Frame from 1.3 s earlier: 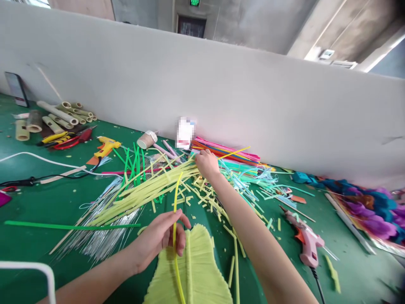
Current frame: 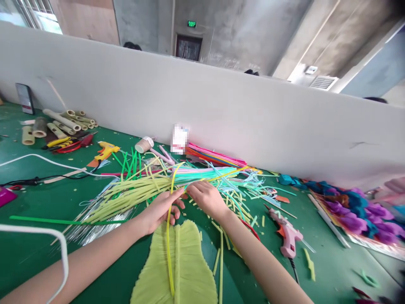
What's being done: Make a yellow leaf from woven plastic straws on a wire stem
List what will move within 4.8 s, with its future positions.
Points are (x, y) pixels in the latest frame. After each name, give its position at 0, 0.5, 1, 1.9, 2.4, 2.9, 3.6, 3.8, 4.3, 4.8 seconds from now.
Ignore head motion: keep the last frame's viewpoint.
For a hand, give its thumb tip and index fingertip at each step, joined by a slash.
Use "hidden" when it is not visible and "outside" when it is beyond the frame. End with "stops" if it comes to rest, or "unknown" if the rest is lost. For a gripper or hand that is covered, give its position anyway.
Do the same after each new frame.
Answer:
yellow pipe cleaner: (168, 228) (169, 224) (140, 218) (140, 230) (144, 231) (161, 240) (163, 244) (162, 245) (156, 243) (168, 248)
yellow pipe cleaner: (210, 180) (190, 185) (172, 179) (179, 233) (192, 233) (159, 241) (161, 245) (159, 246) (153, 245) (166, 248)
left hand: (184, 189)/(185, 198) (184, 192)/(180, 200) (145, 191)/(133, 202) (152, 196)/(140, 205) (156, 186)/(154, 197) (176, 206)/(181, 206) (184, 229)/(190, 227) (184, 228)/(190, 226) (182, 221)/(185, 224) (189, 226)/(193, 244)
right hand: (190, 191)/(189, 195) (201, 182)/(195, 182) (198, 170)/(198, 164) (201, 262)/(194, 260) (180, 226)/(183, 241) (183, 182)/(182, 191) (179, 170)/(178, 172) (178, 164)/(176, 166) (201, 142)/(201, 142) (193, 216)/(185, 225)

